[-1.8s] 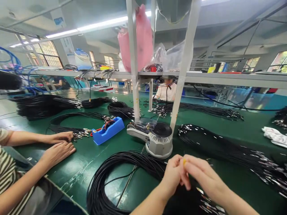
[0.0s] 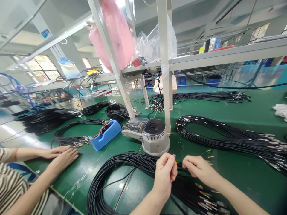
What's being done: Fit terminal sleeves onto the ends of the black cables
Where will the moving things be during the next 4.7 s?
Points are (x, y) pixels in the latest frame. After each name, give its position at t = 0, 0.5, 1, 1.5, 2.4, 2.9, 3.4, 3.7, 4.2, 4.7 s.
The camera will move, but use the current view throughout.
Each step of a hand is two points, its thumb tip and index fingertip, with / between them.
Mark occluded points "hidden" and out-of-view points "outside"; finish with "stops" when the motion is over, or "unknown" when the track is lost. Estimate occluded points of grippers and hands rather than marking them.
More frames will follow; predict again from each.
black cable with metal terminal: (173, 159) (177, 160) (179, 163) (182, 167) hidden hidden hidden hidden hidden hidden
bunch of black cables with yellow-wrapped ends: (208, 160) (208, 160) (208, 160) (208, 160) (208, 160) (208, 160) (208, 160) (208, 160) (198, 168) (190, 155)
yellow tape sleeve: (176, 162) (179, 159) (181, 160) (184, 166) hidden hidden hidden hidden hidden hidden
left hand: (172, 154)/(172, 162) (181, 162)/(176, 163) (181, 161)/(180, 167) (184, 165)/(186, 176) (195, 187)/(193, 174) unknown
right hand: (182, 159)/(184, 170) (182, 158)/(182, 162) (183, 159)/(183, 164) (183, 164)/(183, 164) (177, 133)/(170, 132) (160, 125)/(154, 126) (169, 128)/(161, 127) (204, 149)/(196, 148) (218, 189)/(210, 191) (226, 198)/(214, 187)

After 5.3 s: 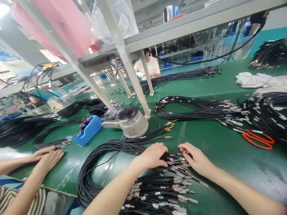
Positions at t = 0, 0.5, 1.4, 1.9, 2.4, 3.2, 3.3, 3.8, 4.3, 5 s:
bunch of black cables with silver terminals: (170, 158) (160, 137) (127, 130) (131, 128) (143, 139) (122, 150) (122, 148) (129, 140) (134, 139) (134, 141)
yellow tape sleeve: hidden hidden hidden hidden hidden (115, 126) (115, 126) (138, 137) (141, 137) (141, 140)
left hand: (169, 168)/(169, 155) (162, 148)/(158, 143) (132, 127)/(132, 131) (136, 129)/(135, 130) (145, 144)/(148, 144) (119, 156)/(132, 157) (121, 152)/(132, 156) (133, 140)/(137, 138) (140, 138)/(142, 138) (139, 138)/(142, 139)
right hand: (184, 151)/(178, 149) (189, 143)/(186, 138) (136, 125)/(141, 129) (136, 123)/(142, 127) (127, 125)/(130, 126) (113, 125)/(120, 126) (113, 125)/(119, 126) (136, 135)/(142, 144) (140, 137)/(145, 145) (141, 137)/(146, 145)

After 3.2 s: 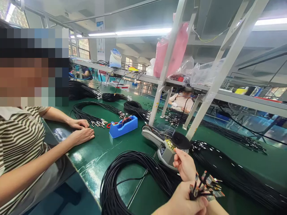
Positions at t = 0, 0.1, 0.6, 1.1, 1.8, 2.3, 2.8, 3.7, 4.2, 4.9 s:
bunch of black cables with silver terminals: (197, 190) (196, 187) (189, 177) (194, 179) (195, 183) (192, 180) (190, 180) (190, 183) stops
yellow tape sleeve: (173, 148) (174, 149) (211, 185) (206, 184) (205, 187) (202, 182) (200, 181) (206, 184) (205, 189) (206, 190)
left hand: (210, 201)/(205, 208) (209, 196)/(203, 205) (202, 182)/(197, 180) (208, 186)/(202, 184) (208, 186)/(202, 186) (204, 178)/(200, 185) (203, 186)/(197, 183) (204, 185)/(198, 191) (205, 191)/(201, 194) (205, 190)/(200, 198)
right hand: (176, 148)/(175, 151) (176, 148)/(175, 151) (212, 181)/(215, 197) (207, 184)/(209, 198) (208, 185)/(211, 199) (204, 182)/(206, 196) (202, 181)/(204, 194) (208, 185)/(203, 183) (208, 185)/(208, 196) (209, 186)/(204, 190)

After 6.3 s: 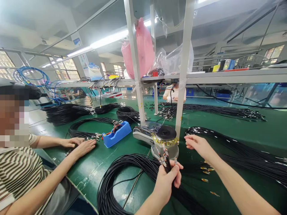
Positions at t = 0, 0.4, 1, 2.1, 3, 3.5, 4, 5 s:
bunch of black cables with silver terminals: (167, 164) (167, 165) (166, 166) (166, 166) (167, 168) (168, 170) stops
yellow tape sleeve: hidden (176, 140) (182, 163) hidden (181, 170) (178, 167) stops
left hand: (178, 165)/(181, 167) (176, 164)/(178, 162) (178, 166)/(175, 166) (180, 172)/(179, 174) (178, 168)/(177, 167) (178, 168)/(178, 167) (179, 168)/(178, 173) (179, 170)/(174, 171)
right hand: (186, 140)/(184, 139) (176, 136)/(178, 141) (181, 163)/(184, 167) (183, 168)/(177, 157) (183, 167)/(184, 174) (179, 167)/(183, 174) (178, 167)/(182, 175) (180, 165)/(180, 169)

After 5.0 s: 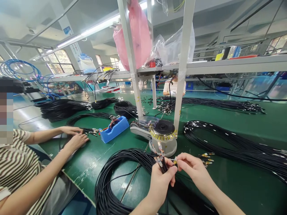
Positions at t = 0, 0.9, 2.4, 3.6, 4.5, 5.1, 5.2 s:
bunch of black cables with silver terminals: (163, 165) (164, 165) (164, 159) (166, 162) (164, 162) stops
yellow tape sleeve: (175, 162) (178, 171) hidden hidden hidden hidden hidden
left hand: (177, 165)/(172, 165) (178, 169)/(180, 177) (169, 158)/(172, 164) (176, 163)/(179, 172) (174, 165)/(175, 166) (172, 166)/(178, 174) (173, 167)/(177, 175)
right hand: (178, 160)/(177, 164) (179, 166)/(178, 170) (181, 126)/(183, 130) (180, 162)/(184, 151) (181, 155)/(182, 146) (176, 160)/(180, 158) (176, 161)/(180, 158)

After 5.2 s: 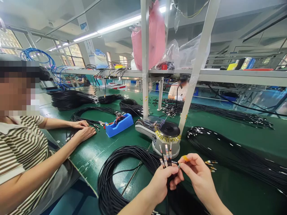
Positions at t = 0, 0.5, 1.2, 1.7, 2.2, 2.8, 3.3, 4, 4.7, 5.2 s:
bunch of black cables with silver terminals: (167, 164) (167, 163) (167, 163) (167, 163) (167, 164) (167, 165) (161, 161) (168, 165) (172, 167) (164, 158)
yellow tape sleeve: (186, 158) (187, 161) (187, 165) (184, 159) (179, 160) (179, 162) (175, 163) (178, 163) (180, 166) hidden
left hand: (178, 169)/(181, 177) (177, 168)/(179, 178) (176, 171)/(178, 181) (178, 165)/(176, 163) (179, 163)/(177, 163) (180, 164)/(177, 164) (170, 157)/(170, 162) (180, 168)/(176, 169) (183, 170)/(183, 177) (168, 156)/(174, 157)
right hand: (182, 162)/(185, 161) (183, 165)/(186, 164) (183, 167)/(187, 167) (184, 159)/(184, 162) (180, 162)/(181, 169) (179, 163)/(182, 170) (180, 160)/(177, 165) (180, 161)/(181, 169) (181, 166)/(180, 170) (208, 164)/(203, 163)

